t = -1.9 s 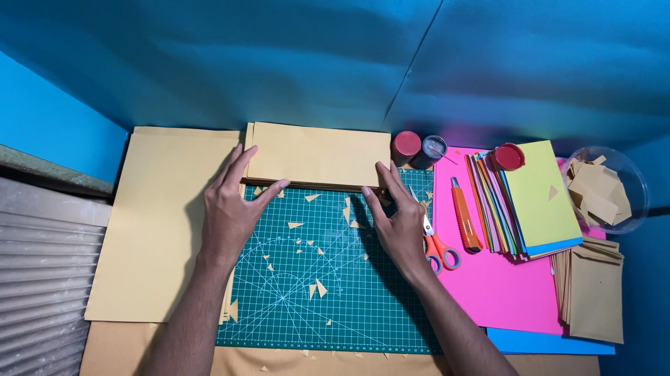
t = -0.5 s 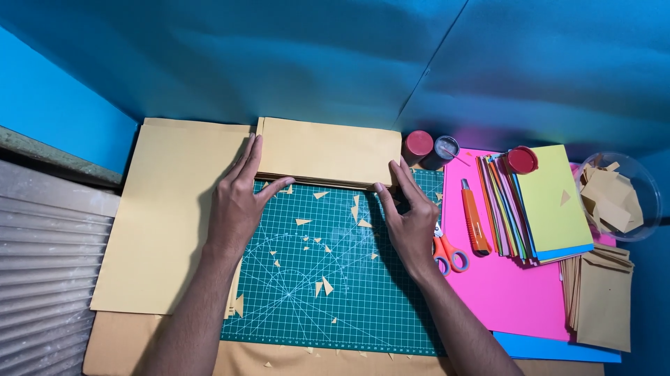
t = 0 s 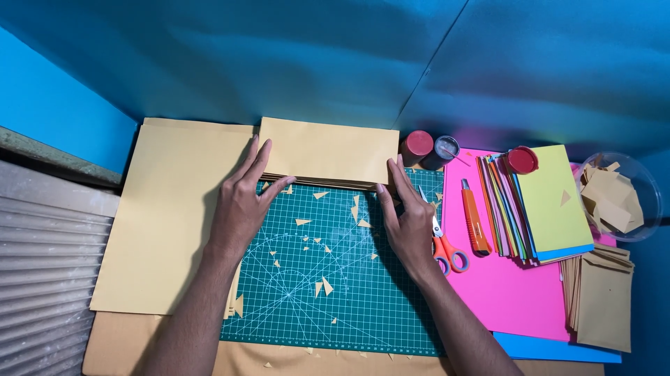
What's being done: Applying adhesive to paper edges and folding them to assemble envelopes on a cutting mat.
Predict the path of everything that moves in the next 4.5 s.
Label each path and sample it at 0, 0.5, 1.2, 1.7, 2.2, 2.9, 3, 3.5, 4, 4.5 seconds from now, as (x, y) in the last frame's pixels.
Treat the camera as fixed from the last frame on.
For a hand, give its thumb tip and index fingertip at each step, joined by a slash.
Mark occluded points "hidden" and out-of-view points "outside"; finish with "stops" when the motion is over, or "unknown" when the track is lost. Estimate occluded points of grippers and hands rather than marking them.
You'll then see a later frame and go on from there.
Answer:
tan paper sheet: (171, 214) (171, 214) (171, 214) (171, 214) (171, 214) (171, 214) (171, 214) (162, 213) (161, 210) (159, 207)
left hand: (294, 178)/(270, 139) (311, 187)/(302, 148) (317, 187)/(308, 153) (310, 171)/(299, 147) (292, 166)/(284, 136) (257, 203)/(215, 179) (256, 201)/(217, 181) (220, 197)/(222, 191) (224, 194)/(215, 190) (216, 198)/(204, 195)
right hand: (379, 186)/(391, 157) (349, 199)/(359, 164) (330, 191)/(340, 156) (333, 191)/(339, 157) (349, 173)/(354, 146) (351, 225)/(348, 221) stops

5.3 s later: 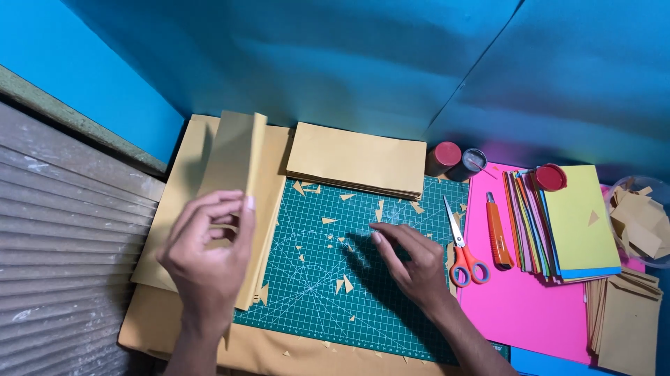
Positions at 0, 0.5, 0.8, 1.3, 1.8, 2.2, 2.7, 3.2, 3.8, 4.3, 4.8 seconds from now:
tan paper sheet: (230, 198) (352, 254) (355, 262) (363, 279) (349, 281) (348, 283) (343, 283) stops
left hand: (251, 204)/(244, 202) (362, 246)/(363, 219) (326, 215)/(301, 178) (325, 232)/(327, 207) (318, 232)/(327, 213) (322, 230)/(327, 217) (317, 229)/(322, 215) (323, 226)/(323, 214) (322, 226)/(323, 213) (322, 228)/(319, 199) (323, 229)/(318, 199)
right hand: (377, 239)/(371, 224) (402, 243)/(387, 245) (408, 245)/(399, 249) (414, 239)/(410, 226) (410, 240)/(421, 222) (394, 243)/(398, 225) (391, 243)/(408, 207) (373, 255)/(387, 217) stops

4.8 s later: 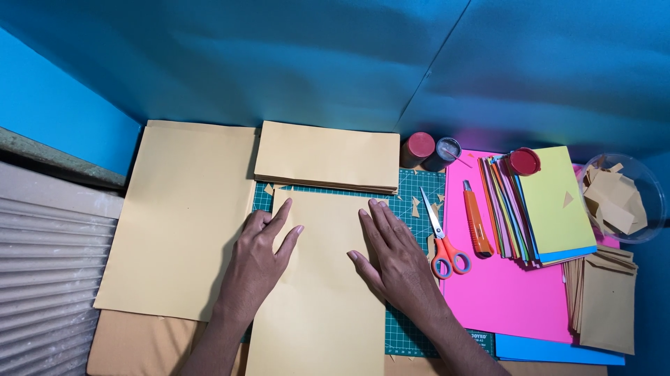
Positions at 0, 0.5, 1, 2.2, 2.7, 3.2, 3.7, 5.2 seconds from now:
tan paper sheet: (319, 286) (319, 287) (321, 290) (321, 289) (319, 289) (327, 291) (325, 289) (354, 291)
left hand: (298, 231)/(290, 201) (299, 231)/(289, 200) (359, 259)/(356, 214) (310, 238)/(276, 201) (304, 225)/(273, 200) (304, 216)/(278, 207) (290, 243)/(257, 211) (359, 262)/(365, 216)
right hand: (352, 255)/(362, 210) (352, 255)/(362, 210) (353, 255)/(362, 211) (355, 255)/(363, 210) (354, 256)/(362, 211) (355, 256)/(362, 211) (356, 255)/(364, 210) (385, 245)/(379, 215)

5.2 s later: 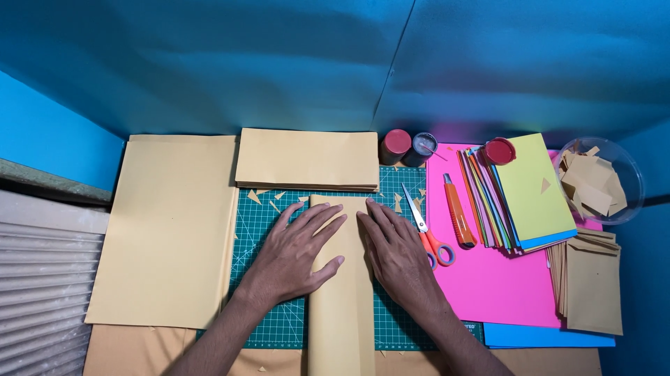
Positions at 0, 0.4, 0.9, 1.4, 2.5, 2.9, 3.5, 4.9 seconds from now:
left hand: (343, 260)/(347, 215) (350, 259)/(354, 218) (352, 259)/(358, 215) (353, 258)/(358, 215) (354, 258)/(359, 216) (355, 258)/(360, 216) (355, 259)/(360, 215) (349, 250)/(353, 215)

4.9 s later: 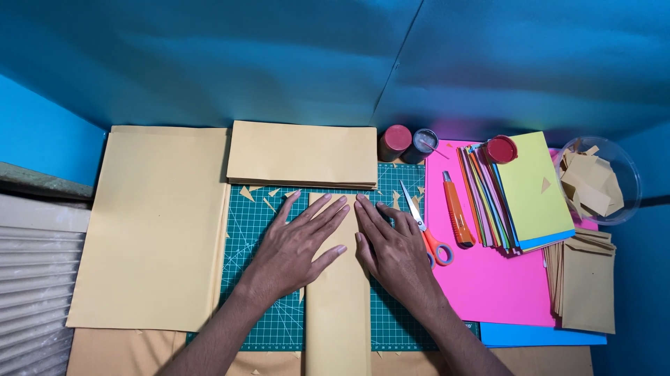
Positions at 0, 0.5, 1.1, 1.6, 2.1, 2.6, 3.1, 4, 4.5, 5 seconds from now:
tan paper sheet: (338, 287) (339, 289) (338, 289) (339, 289) (351, 295) (351, 297) (349, 297) (350, 299) (355, 298) (359, 297)
left hand: (346, 251)/(349, 214) (320, 235)/(327, 205) (317, 212)/(303, 202) (321, 216)/(316, 195) (333, 226)/(328, 210) (331, 225)/(329, 222) (330, 225)/(329, 220) (330, 226)/(329, 224) (335, 243)/(332, 240) (341, 249)/(337, 245)
right hand: (357, 234)/(354, 206) (359, 234)/(355, 206) (358, 234)/(354, 205) (359, 233)/(361, 206) (379, 224)/(376, 219) (379, 224)/(376, 224) (377, 223)/(374, 221) (377, 222)/(373, 223) (381, 220)/(376, 223) (381, 217)/(377, 221)

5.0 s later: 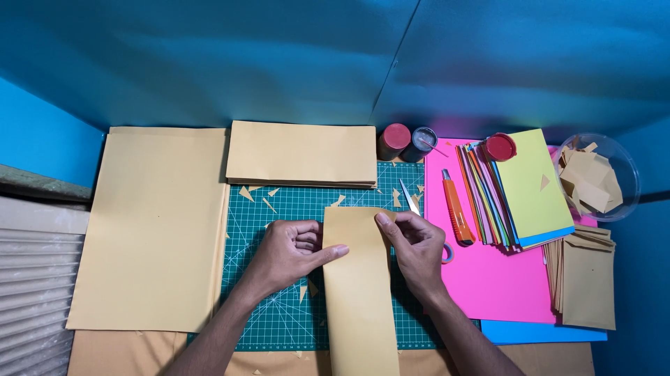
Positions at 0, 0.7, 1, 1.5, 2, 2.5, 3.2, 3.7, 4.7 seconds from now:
tan paper sheet: (359, 296) (336, 285) (337, 289) (337, 286) stops
left hand: (341, 248)/(337, 244) (322, 235)/(317, 230) (319, 239)/(316, 221) (323, 237)/(307, 189) (320, 237)/(321, 206) (318, 234)/(318, 205) (317, 235)/(315, 205) (318, 237)/(315, 207) (313, 235)/(319, 211)
right hand: (381, 216)/(376, 220) (362, 243)/(366, 225) (355, 235)/(363, 214) (347, 234)/(351, 210) (344, 233)/(343, 212) (345, 233)/(342, 211) (345, 233)/(343, 212) (345, 232)/(343, 211) (345, 232)/(339, 207)

